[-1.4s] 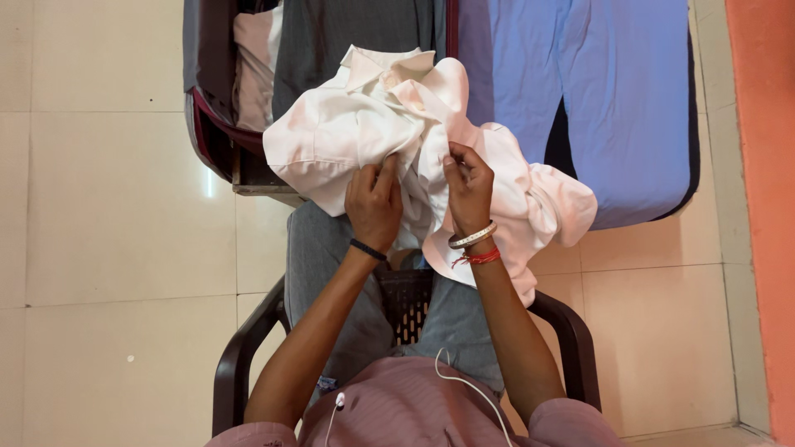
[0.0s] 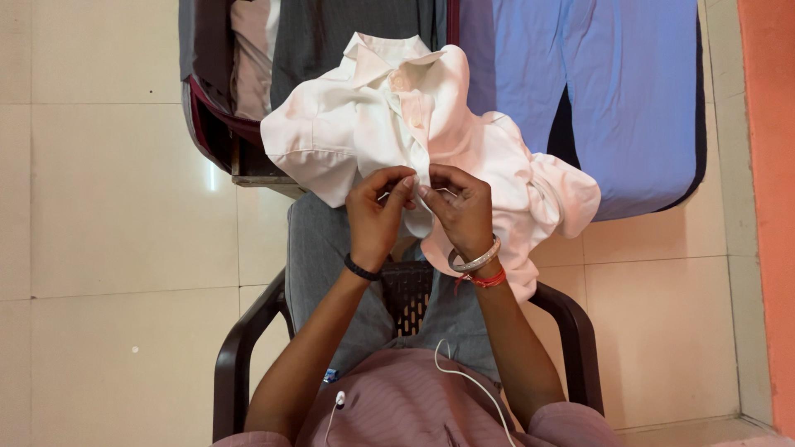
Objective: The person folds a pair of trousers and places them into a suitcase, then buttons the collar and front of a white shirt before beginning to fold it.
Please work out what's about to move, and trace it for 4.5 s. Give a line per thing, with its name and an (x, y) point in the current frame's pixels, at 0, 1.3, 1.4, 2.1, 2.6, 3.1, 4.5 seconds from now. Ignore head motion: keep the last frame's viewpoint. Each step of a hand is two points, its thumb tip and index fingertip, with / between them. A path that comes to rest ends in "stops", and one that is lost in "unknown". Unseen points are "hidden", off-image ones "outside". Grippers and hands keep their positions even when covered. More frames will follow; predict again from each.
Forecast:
white button-up shirt: (429, 143) (428, 143) (428, 143) (430, 137) (428, 135) (417, 136) (413, 195)
left hand: (411, 179)/(412, 173) (413, 177)/(411, 176) (413, 176)/(410, 176) (409, 95)/(405, 101) (392, 108)/(394, 99) (393, 189)/(388, 182) (397, 269)/(391, 269)
right hand: (420, 190)/(422, 169) (422, 184)/(436, 159) (426, 182)/(441, 159) (416, 185)/(450, 156) (443, 146)/(449, 147) (451, 156)/(451, 150) (418, 261)/(415, 255)

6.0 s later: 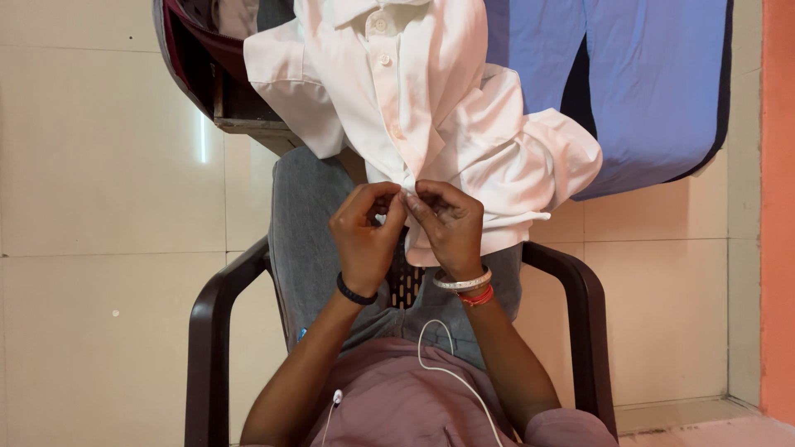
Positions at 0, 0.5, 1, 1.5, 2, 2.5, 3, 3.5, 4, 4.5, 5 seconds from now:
left hand: (401, 194)/(397, 189) (406, 179)/(406, 175) (405, 176)/(407, 169) (403, 175)/(405, 170) (406, 182)/(408, 180) (403, 175)/(402, 177) (400, 174)/(398, 177) (412, 109)/(409, 112) (403, 161)/(414, 153) (426, 175)/(419, 153) (418, 202)/(411, 198)
right hand: (411, 202)/(413, 187) (420, 176)/(414, 167) (414, 177)/(421, 161) (415, 177)/(421, 164) (413, 184)/(426, 163) (412, 182)/(431, 173) (416, 181)/(439, 170) (422, 194)/(448, 167) (452, 162)/(440, 149) (495, 173)/(482, 145) (483, 171)/(482, 164)

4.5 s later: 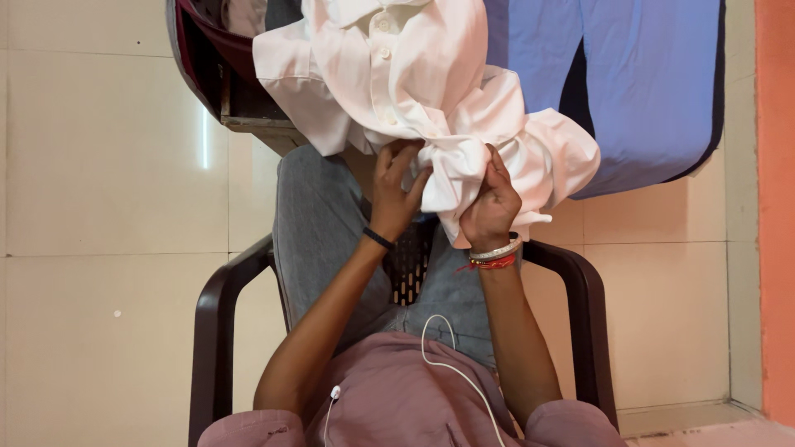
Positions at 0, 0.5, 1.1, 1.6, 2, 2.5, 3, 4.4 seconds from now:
white button-up shirt: (425, 104) (427, 109) (425, 131) (434, 143) (433, 137) (425, 118) (423, 112) (424, 110)
left hand: (425, 169)/(419, 147) (418, 196)/(411, 192) (417, 231)/(426, 214) (422, 247)/(426, 232) (435, 226)/(421, 221) (417, 184)/(415, 173) (417, 179)/(415, 170) (408, 176)/(407, 175)
right hand: (494, 167)/(481, 139) (482, 164)/(481, 157) (444, 208)/(446, 196) (447, 226)/(454, 206) (447, 214)/(448, 196) (435, 188)/(438, 175) (424, 185)/(430, 171) (423, 184)/(424, 178)

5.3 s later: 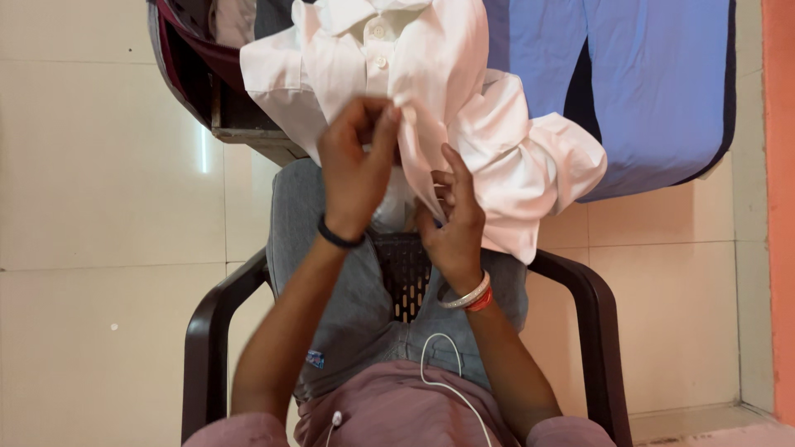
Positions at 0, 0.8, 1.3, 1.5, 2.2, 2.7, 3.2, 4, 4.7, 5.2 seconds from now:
white button-up shirt: (425, 114) (423, 121) (421, 123) (421, 125) (416, 135) stops
left hand: (396, 109)/(397, 113) (377, 183)/(382, 165) (420, 194)/(407, 169) (364, 182)/(361, 172) (402, 243)/(404, 232) (375, 225)/(395, 208) (407, 232)/(399, 226) (410, 231)/(401, 217) (402, 222)/(398, 211) (400, 217)/(399, 205)
right hand: (416, 205)/(442, 146) (479, 172)/(483, 123) (509, 202)/(509, 145) (522, 201)/(520, 145) (469, 214)/(447, 193) (434, 222)/(428, 212) (433, 216)/(427, 210) (426, 222)/(422, 213) (412, 229)/(412, 212) (413, 220)/(412, 205)

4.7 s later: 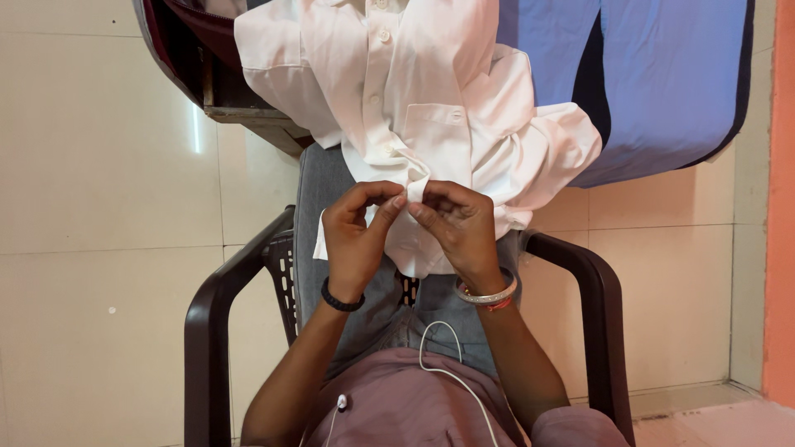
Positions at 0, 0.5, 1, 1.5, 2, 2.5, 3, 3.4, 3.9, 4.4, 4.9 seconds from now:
left hand: (403, 201)/(398, 189) (401, 196)/(399, 184) (399, 192)/(397, 184) (393, 183)/(392, 186) (377, 156)/(379, 157) (385, 142)/(390, 142) (387, 202)/(386, 181) (395, 206)/(382, 184) (388, 202)/(391, 186) (429, 226)/(431, 207) (407, 194)/(404, 188)
right hand: (413, 208)/(413, 190) (414, 200)/(413, 184) (412, 195)/(416, 190) (410, 191)/(412, 190) (399, 211)/(421, 171) (426, 189)/(424, 172) (449, 195)/(442, 169) (466, 197)/(459, 164) (491, 197)/(482, 167) (470, 201)/(458, 169) (466, 183)/(455, 161)

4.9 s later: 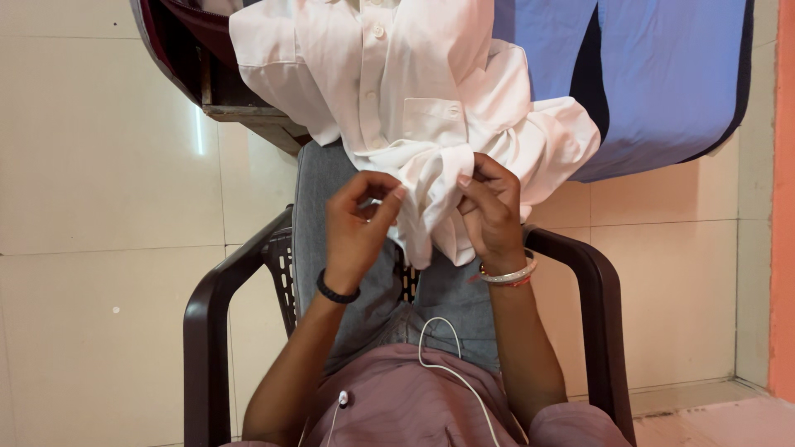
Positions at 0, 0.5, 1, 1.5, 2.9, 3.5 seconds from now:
right hand: (462, 180)/(451, 158) (424, 191)/(426, 180) (424, 194)/(426, 178) (424, 196)/(427, 183) (419, 198)/(423, 188) (415, 202)/(431, 187)

